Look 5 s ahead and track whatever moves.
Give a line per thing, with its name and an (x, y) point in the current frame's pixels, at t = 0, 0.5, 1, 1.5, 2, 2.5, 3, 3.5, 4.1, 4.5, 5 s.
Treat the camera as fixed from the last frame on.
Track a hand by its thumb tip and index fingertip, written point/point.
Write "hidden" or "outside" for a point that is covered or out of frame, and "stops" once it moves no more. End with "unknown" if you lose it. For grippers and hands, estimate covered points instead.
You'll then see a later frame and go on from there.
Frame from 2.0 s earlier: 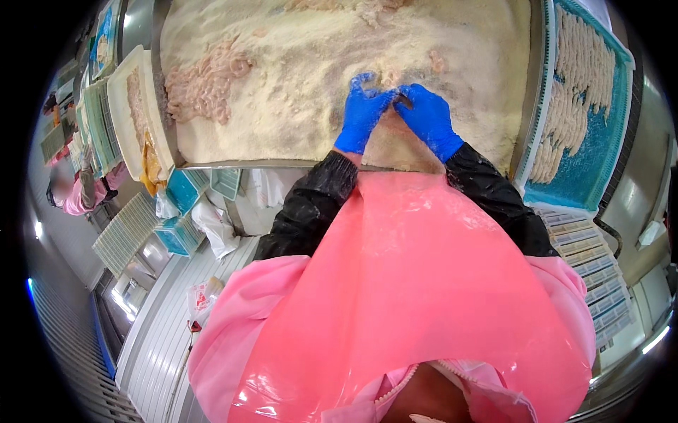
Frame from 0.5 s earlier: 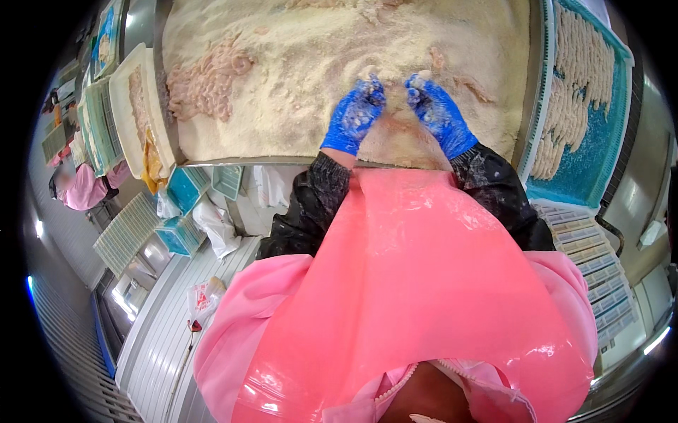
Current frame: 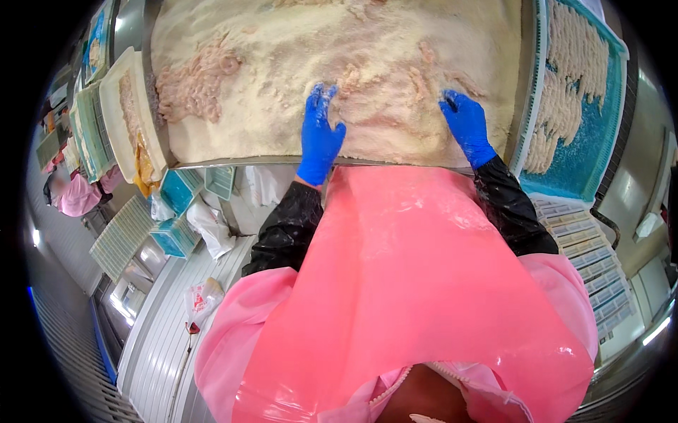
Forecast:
floured chicken strip: (417, 85) (417, 85) (421, 94) (425, 104) (410, 91) (473, 100) (505, 120) (563, 157) (553, 158) stops
floured chicken strip: (464, 84) (464, 84) (464, 84) (464, 84) (464, 84) (464, 84) (464, 84) (464, 84) (464, 84) (464, 84) (501, 100)
left hand: (339, 117)/(339, 91) (400, 77)/(390, 61) (368, 64)/(401, 57) (370, 74)/(374, 59) (388, 73)/(397, 56) (456, 90)/(456, 72) (493, 105)/(490, 86) (526, 122)/(519, 98) (419, 108)/(413, 82) (413, 79)/(405, 58) (418, 82)/(437, 81)
right hand: (435, 103)/(443, 91) (434, 88)/(436, 76) (402, 75)/(408, 55) (439, 112)/(434, 97) (417, 106)/(422, 91) (472, 108)/(484, 72) (517, 124)/(519, 85) (572, 159)/(566, 134) (482, 97)/(484, 81) (473, 105)/(479, 92) (442, 92)/(456, 71)

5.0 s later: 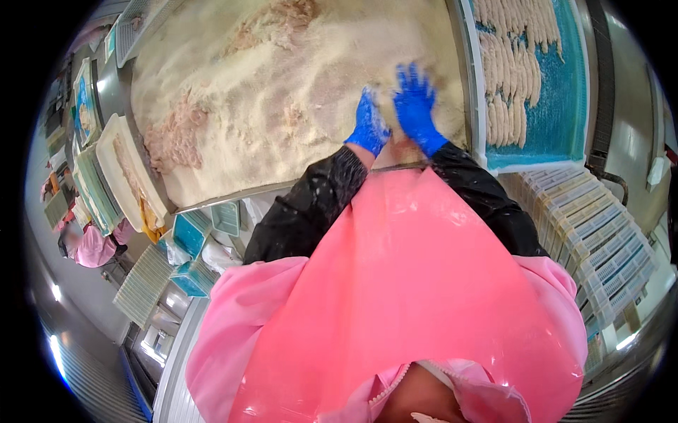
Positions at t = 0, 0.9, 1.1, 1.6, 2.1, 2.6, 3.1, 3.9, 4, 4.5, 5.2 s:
floured chicken strip: (442, 82) (513, 98) (554, 71) hidden hidden hidden hidden hidden hidden (541, 77) (541, 77)
floured chicken strip: (293, 115) (293, 115) (293, 115) (294, 115) (296, 115) (297, 115) (326, 104) (379, 88) (436, 89) (549, 75) hidden
left hand: (364, 89)/(382, 83) (367, 97)/(386, 97) (364, 95)/(381, 93) (331, 122)/(332, 112) (301, 113)/(286, 101) (285, 117)/(273, 106) (318, 103)/(319, 91) (320, 95)/(346, 82) (321, 97)/(344, 88) (320, 98)/(336, 92) (293, 112)/(300, 105)
right hand: (389, 92)/(397, 68) (519, 93)/(505, 87) (545, 80)/(546, 71) (545, 67)/(545, 56) (488, 55)/(496, 32) (314, 120)/(310, 104) (332, 111)/(331, 90) (388, 95)/(379, 92) (446, 96)/(433, 94) (549, 80)/(550, 69) (398, 29)/(390, 12)

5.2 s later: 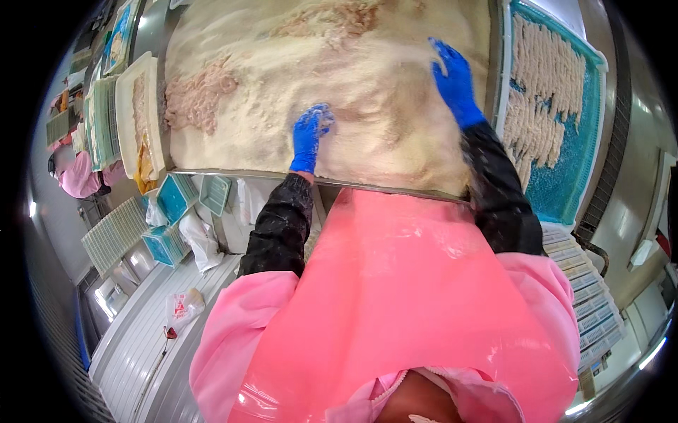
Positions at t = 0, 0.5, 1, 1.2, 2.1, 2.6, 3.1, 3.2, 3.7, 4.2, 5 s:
floured chicken strip: hidden hidden (390, 82) (401, 96) (400, 117) (426, 123) (456, 131) (510, 144) (566, 134) hidden hidden
left hand: (319, 112)/(328, 107) (338, 114)/(342, 116) (334, 113)/(341, 113) (331, 111)/(341, 113) (374, 90)/(371, 75) (373, 95)/(385, 89) (365, 101)/(388, 103) (357, 98)/(379, 102) (357, 98)/(374, 100) (330, 107)/(343, 107) (339, 107)/(354, 113)
right hand: (439, 65)/(437, 48) (391, 8)/outside (396, 69)/(389, 70) (400, 104)/(406, 93) (420, 110)/(420, 92) (386, 110)/(388, 84) (471, 130)/(455, 123) (521, 147)/(510, 139) (565, 137)/(566, 127) (464, 73)/(454, 56) (378, 20)/(378, 9)

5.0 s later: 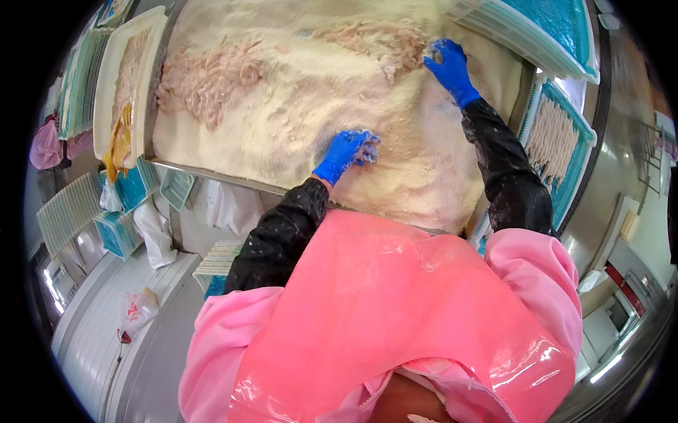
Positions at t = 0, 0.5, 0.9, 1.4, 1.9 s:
floured chicken strip: (428, 53) (408, 128) (389, 132) (365, 136) hidden
floured chicken strip: hidden hidden hidden (424, 64) (424, 144)
left hand: (367, 133)/(377, 141) (374, 128)/(374, 115) (378, 106)/(402, 104) (373, 139)/(378, 125) (357, 117)/(355, 99)
right hand: (427, 58)/(431, 46) (437, 140)/(438, 126) (395, 128)/(401, 105) (428, 72)/(429, 60) (424, 160)/(428, 147)

